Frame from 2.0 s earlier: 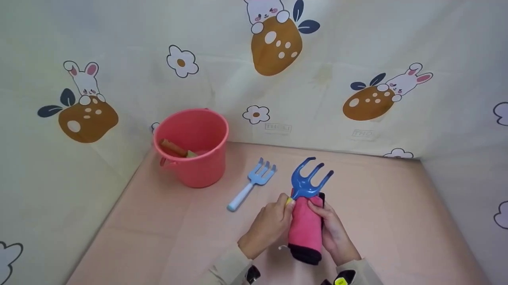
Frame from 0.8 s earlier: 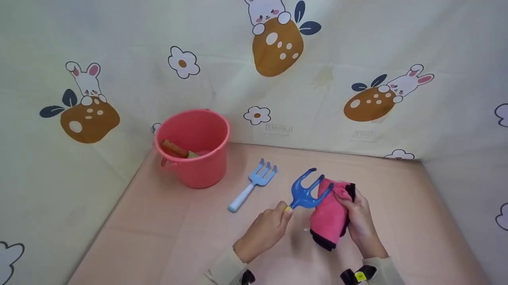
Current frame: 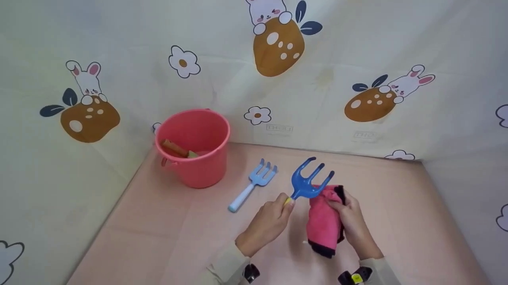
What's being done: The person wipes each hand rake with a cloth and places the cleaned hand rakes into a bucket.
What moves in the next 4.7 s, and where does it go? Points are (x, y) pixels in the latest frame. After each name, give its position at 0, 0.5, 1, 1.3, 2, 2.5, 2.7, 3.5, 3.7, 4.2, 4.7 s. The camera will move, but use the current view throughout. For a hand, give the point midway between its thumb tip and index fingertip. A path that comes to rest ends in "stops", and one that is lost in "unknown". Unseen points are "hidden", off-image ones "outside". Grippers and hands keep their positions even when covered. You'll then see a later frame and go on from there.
dark blue hand rake with yellow handle: (301, 189) (309, 191) (312, 196) (313, 199) (305, 206) (294, 198) (293, 195) (308, 195) (308, 196) (309, 200) (305, 204)
pink cloth with black trim: (325, 220) (312, 226) (317, 219) (324, 215) (335, 206) (347, 201) (339, 206) (313, 214) (312, 214) (314, 209) (326, 200)
left hand: (291, 209) (297, 210) (299, 214) (298, 217) (293, 224) (283, 217) (283, 212) (295, 212) (294, 213) (294, 216) (290, 219)
right hand: (325, 194) (308, 198) (324, 195) (332, 194) (343, 187) (351, 181) (343, 185) (314, 190) (315, 190) (321, 187) (335, 179)

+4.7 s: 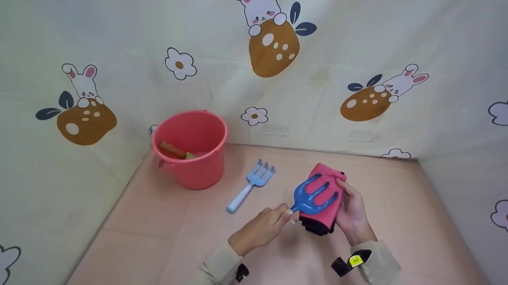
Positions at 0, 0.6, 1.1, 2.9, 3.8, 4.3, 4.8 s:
dark blue hand rake with yellow handle: (302, 203) (299, 206) (290, 193) (310, 203) (304, 205) (300, 199) (295, 190)
pink cloth with black trim: (323, 199) (330, 197) (346, 193) (322, 208) (336, 198) (342, 195) (324, 214)
left hand: (288, 219) (285, 220) (279, 211) (293, 217) (290, 220) (287, 213) (285, 208)
right hand: (332, 178) (331, 177) (349, 169) (330, 185) (337, 174) (344, 175) (317, 193)

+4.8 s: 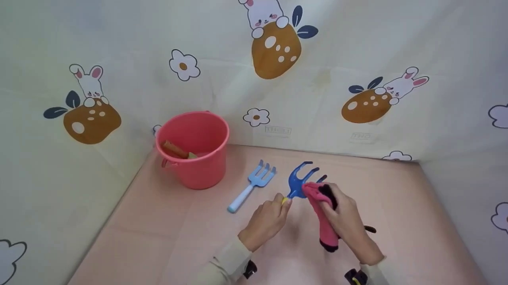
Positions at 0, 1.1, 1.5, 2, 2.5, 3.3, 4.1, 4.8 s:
dark blue hand rake with yellow handle: (296, 190) (300, 195) (301, 198) (291, 196) (297, 196) (298, 201) (300, 207) (293, 203)
pink cloth with black trim: (325, 214) (321, 215) (329, 214) (342, 208) (314, 225) (316, 224) (323, 220) (320, 225)
left hand: (286, 208) (291, 215) (292, 217) (283, 214) (289, 218) (291, 220) (292, 225) (284, 221)
right hand: (318, 194) (305, 206) (317, 203) (330, 194) (297, 211) (300, 206) (311, 198) (304, 206)

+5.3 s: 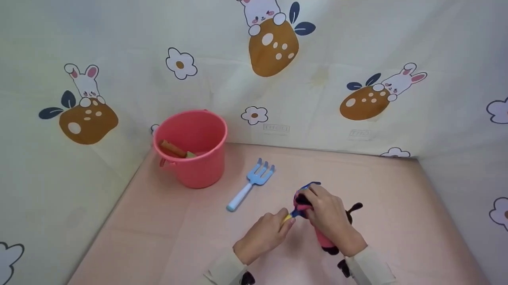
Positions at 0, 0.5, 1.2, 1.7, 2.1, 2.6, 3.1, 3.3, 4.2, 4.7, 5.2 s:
dark blue hand rake with yellow handle: (299, 208) (303, 212) (304, 215) (299, 210) (300, 198) (315, 202) (311, 204) (310, 204) (300, 212) (281, 209) (262, 181)
pink cloth with black trim: (317, 222) (318, 219) (319, 218) (334, 210) (334, 212) (313, 213) (313, 211) (313, 210) (328, 203) (337, 206) (335, 217)
left hand: (291, 225) (291, 227) (293, 231) (288, 226) (291, 217) (303, 218) (300, 218) (299, 216) (287, 227) (271, 223) (250, 199)
right hand: (298, 201) (304, 194) (309, 193) (330, 187) (334, 188) (319, 187) (324, 188) (327, 187) (342, 184) (351, 188) (343, 203)

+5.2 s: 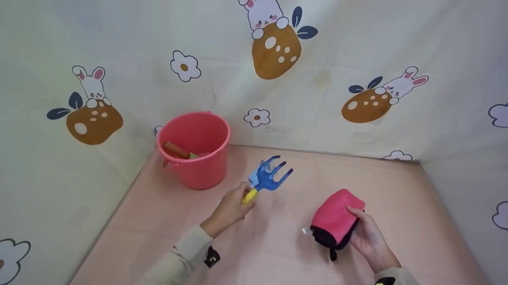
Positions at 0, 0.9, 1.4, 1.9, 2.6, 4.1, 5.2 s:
dark blue hand rake with yellow handle: (264, 182) (201, 130) (198, 143) hidden hidden (190, 156) (190, 156)
light blue hand rake with white handle: (253, 183) (253, 183) (253, 183) (253, 183) (253, 183) (253, 185) (287, 192)
pink cloth with black trim: (337, 219) (337, 224) (334, 227) (333, 228) (333, 229) (329, 229) (329, 221)
left hand: (252, 200) (189, 148) (183, 152) (190, 156) (196, 149) (247, 194) (279, 200)
right hand: (344, 206) (342, 210) (339, 211) (338, 212) (337, 213) (333, 213) (327, 203)

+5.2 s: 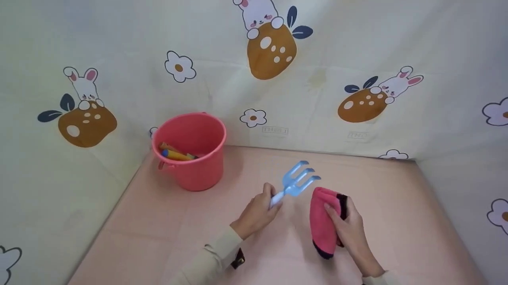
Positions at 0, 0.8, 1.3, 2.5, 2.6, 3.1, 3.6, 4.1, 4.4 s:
light blue hand rake with white handle: (284, 192) (295, 209) (296, 213) (287, 204) (288, 205) (290, 207) (291, 209) (290, 211) (291, 215)
pink cloth with black trim: (326, 222) (312, 231) (323, 222) (326, 223) (319, 227) (310, 232) (315, 229) (320, 223) (321, 223)
left hand: (276, 201) (292, 220) (295, 225) (285, 216) (286, 216) (288, 218) (289, 220) (289, 223) (290, 225)
right hand: (324, 203) (302, 208) (317, 199) (320, 198) (311, 203) (296, 208) (302, 204) (311, 198) (311, 201)

